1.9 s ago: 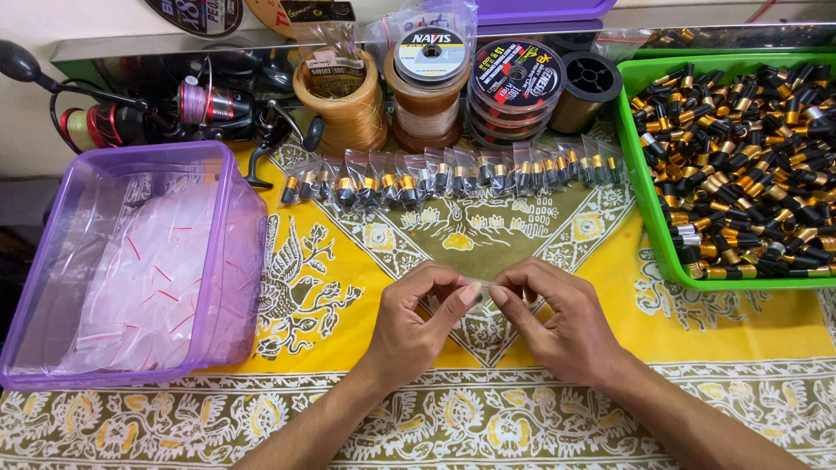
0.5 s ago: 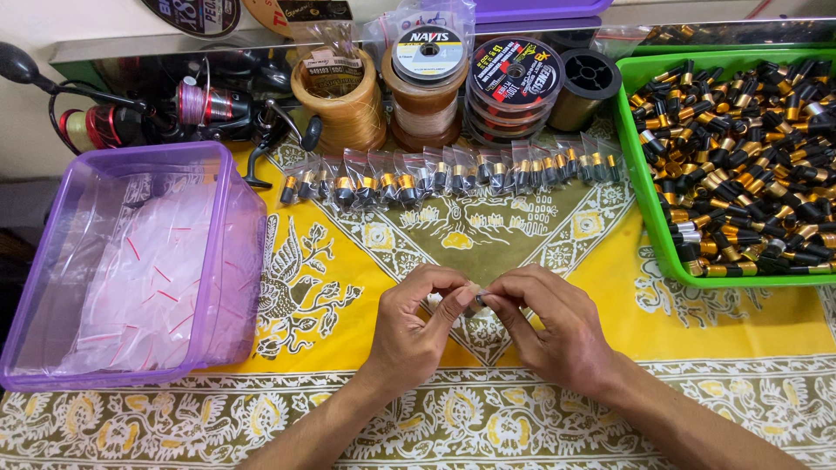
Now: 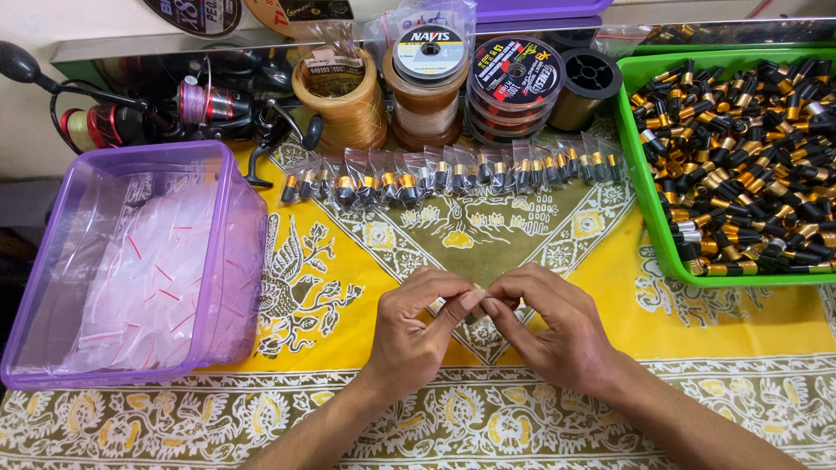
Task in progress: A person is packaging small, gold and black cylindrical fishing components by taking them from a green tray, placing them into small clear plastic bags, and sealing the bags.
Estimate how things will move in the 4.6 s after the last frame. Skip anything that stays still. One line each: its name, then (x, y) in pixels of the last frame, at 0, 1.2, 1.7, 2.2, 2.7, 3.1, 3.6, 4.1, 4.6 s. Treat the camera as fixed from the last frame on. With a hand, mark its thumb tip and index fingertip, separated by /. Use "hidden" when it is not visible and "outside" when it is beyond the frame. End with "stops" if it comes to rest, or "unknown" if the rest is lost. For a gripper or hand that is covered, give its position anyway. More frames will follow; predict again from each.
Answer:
small clear bag holding a gold and black component: (477, 303) (477, 300) (478, 297) (481, 291) (479, 293) (491, 269) (308, 235) (285, 228) (287, 232)
left hand: (478, 298)/(479, 301) (476, 295)/(472, 298) (475, 296)/(477, 293) (487, 309)/(483, 278) (490, 313)/(486, 296) (503, 326)/(460, 332) (504, 363)/(487, 346) (502, 361)/(499, 340) (492, 367)/(466, 366)
right hand: (486, 305)/(487, 300) (491, 301)/(496, 304) (494, 296)/(504, 303) (499, 288)/(497, 287) (497, 287)/(490, 277) (505, 259)/(498, 251) (305, 213)/(303, 214) (274, 202)/(279, 198) (269, 387)/(302, 388)

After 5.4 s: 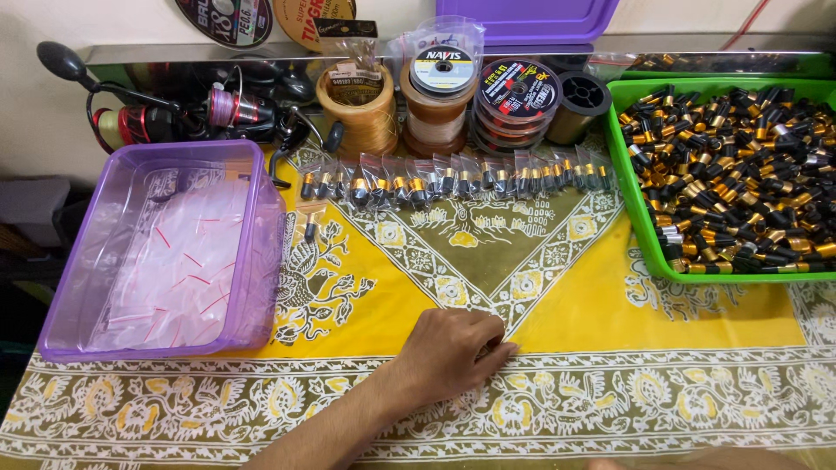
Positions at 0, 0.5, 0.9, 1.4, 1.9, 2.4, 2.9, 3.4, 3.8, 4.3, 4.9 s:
small clear zip bag: hidden hidden hidden hidden (172, 190) (439, 240) (491, 274) (482, 288) (493, 287) (493, 292) (493, 283)
left hand: (511, 345)/(485, 347) (476, 282)/(465, 290) (396, 248)/(390, 258) (177, 245)/(174, 214) (132, 207)/(159, 208) (438, 248)/(436, 250) (501, 288)/(500, 283) (488, 287)/(489, 277) (493, 289)/(493, 285) (493, 290)/(497, 290) (485, 283)/(494, 275)

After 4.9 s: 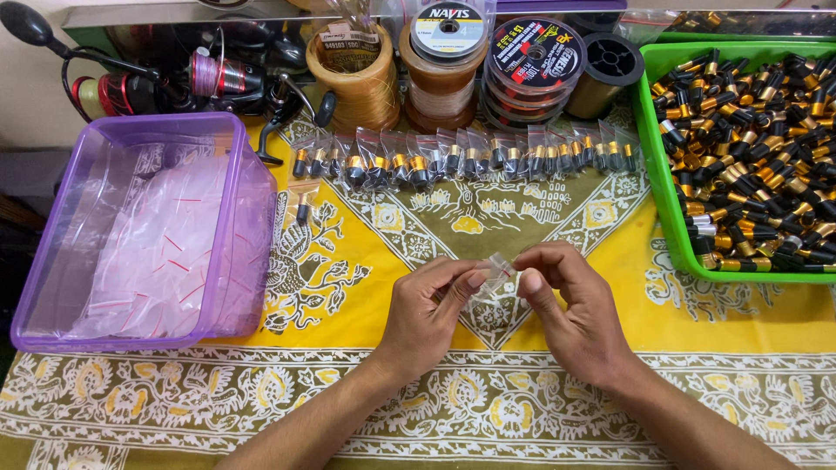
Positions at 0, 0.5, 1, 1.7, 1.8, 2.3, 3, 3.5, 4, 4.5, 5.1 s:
small clear zip bag: (492, 277) (493, 284) (492, 284) (491, 288) (491, 287) (492, 285) (486, 286) (487, 287) (491, 279) (491, 280) (472, 284)
left hand: (483, 278)/(494, 267) (484, 282)/(493, 267) (484, 283)/(489, 279) (483, 280)/(484, 279) (481, 280)/(481, 280) (485, 282)/(487, 281) (481, 281)/(482, 292) (482, 277)/(483, 291) (481, 272)/(489, 256) (483, 310)/(503, 253) (481, 289)/(489, 252)
right hand: (525, 276)/(518, 266) (506, 286)/(515, 273) (501, 288)/(505, 286) (500, 289)/(508, 298) (501, 290)/(505, 294) (496, 295)/(496, 283) (495, 297)/(491, 288) (495, 297)/(492, 291) (496, 293)/(495, 283) (497, 294)/(492, 286) (489, 306)/(480, 280)

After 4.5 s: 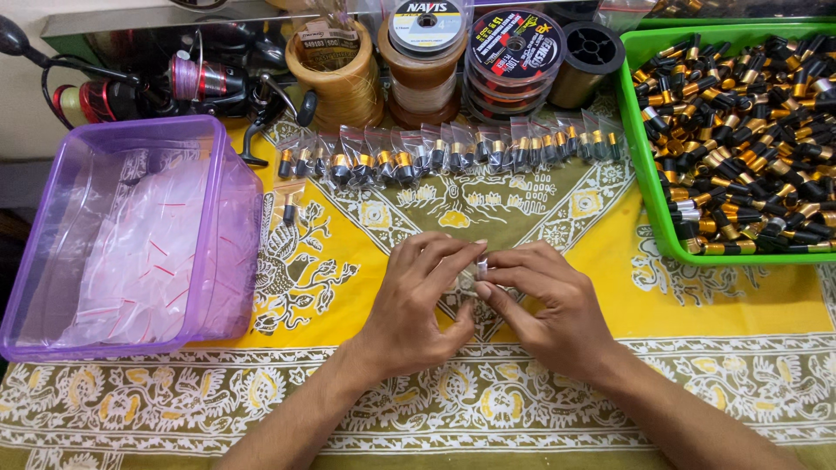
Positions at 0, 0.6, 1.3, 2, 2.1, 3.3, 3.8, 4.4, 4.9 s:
small clear zip bag: (474, 273) (457, 277) (458, 273) (459, 268) (460, 267) (451, 270) (458, 275) (480, 265) (476, 279)
gold and black cylindrical component: hidden hidden hidden (722, 154) (732, 145) (461, 274) (458, 279) (477, 277) (471, 290)
left hand: (469, 303)/(485, 245) (467, 283)/(472, 245) (471, 285)/(457, 224) (476, 282)/(469, 237) (475, 278)/(469, 231) (479, 284)/(467, 221) (484, 293)/(468, 240) (472, 274)/(481, 262) (469, 271)/(476, 265)
right hand: (480, 287)/(475, 279) (473, 299)/(463, 273) (741, 169)/(732, 149) (722, 152)/(726, 153) (738, 143)/(739, 141) (476, 272)/(477, 260) (481, 271)/(471, 272) (502, 267)/(494, 260) (497, 275)/(493, 253)

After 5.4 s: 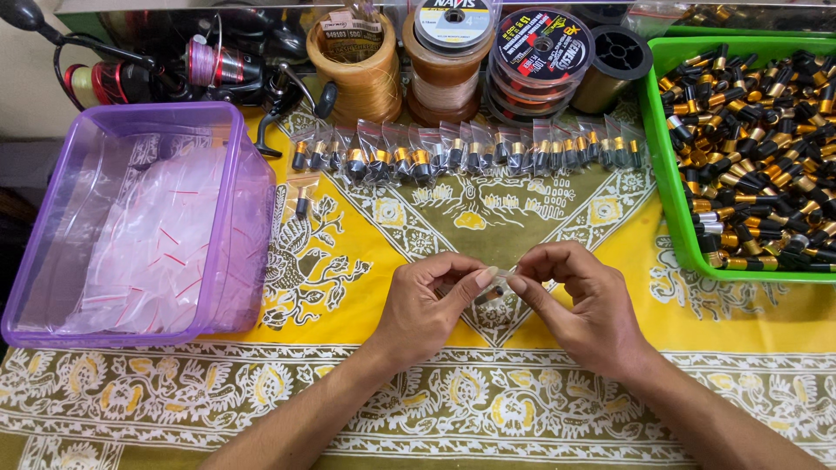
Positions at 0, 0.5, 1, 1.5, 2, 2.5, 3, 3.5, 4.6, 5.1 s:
small clear zip bag: (495, 285) (499, 288) (490, 288) (494, 280) (483, 272) (358, 200) (328, 195) (322, 200) stops
gold and black cylindrical component: (490, 295) (489, 297) (488, 299) (484, 292) (481, 286) (358, 210) (327, 201) (320, 206) stops
left hand: (488, 277)/(493, 276) (493, 279)/(508, 280) (485, 272)/(494, 281) (490, 286)/(492, 286) (452, 258)/(461, 250) (489, 321)/(477, 329) (487, 323)/(474, 331) (478, 339)/(461, 348) (230, 220)/(233, 233) (87, 293)/(117, 238)
right hand: (517, 282)/(518, 261) (509, 284)/(502, 281) (513, 286)/(507, 291) (513, 285)/(505, 285) (501, 269)/(489, 255) (349, 180)/(347, 184) (318, 169)/(316, 170) (316, 188)/(327, 182) (402, 290)/(397, 278) (400, 294)/(404, 282)

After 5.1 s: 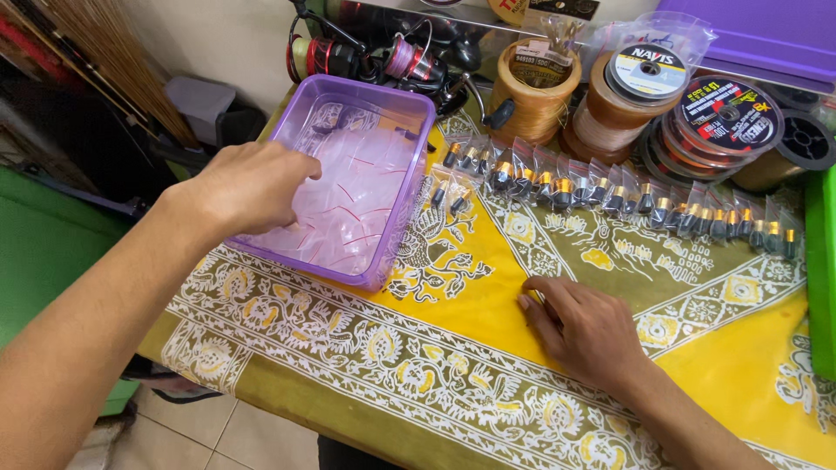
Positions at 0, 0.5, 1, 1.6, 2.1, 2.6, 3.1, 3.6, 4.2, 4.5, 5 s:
small clear zip bag: hidden (304, 198) (418, 172) (572, 247) (569, 268) (566, 286) (566, 275) (568, 275) (577, 273) (588, 277) (588, 275)
left hand: (279, 217)/(308, 180) (285, 187)/(297, 193) (411, 163)/(407, 151) (556, 234)/(558, 236) (584, 274)/(577, 254) (576, 297)/(583, 255) (575, 289)/(579, 252) (583, 292)/(579, 250) (588, 292)/(583, 254) (595, 300)/(592, 259) (593, 302)/(588, 258)
right hand: (525, 303)/(530, 293) (526, 302)/(531, 292) (526, 301)/(530, 292) (604, 265)/(589, 239) (589, 254)/(576, 262) (566, 276)/(575, 286) (567, 283)/(576, 267) (571, 288)/(576, 263) (730, 261)/(695, 253) outside outside

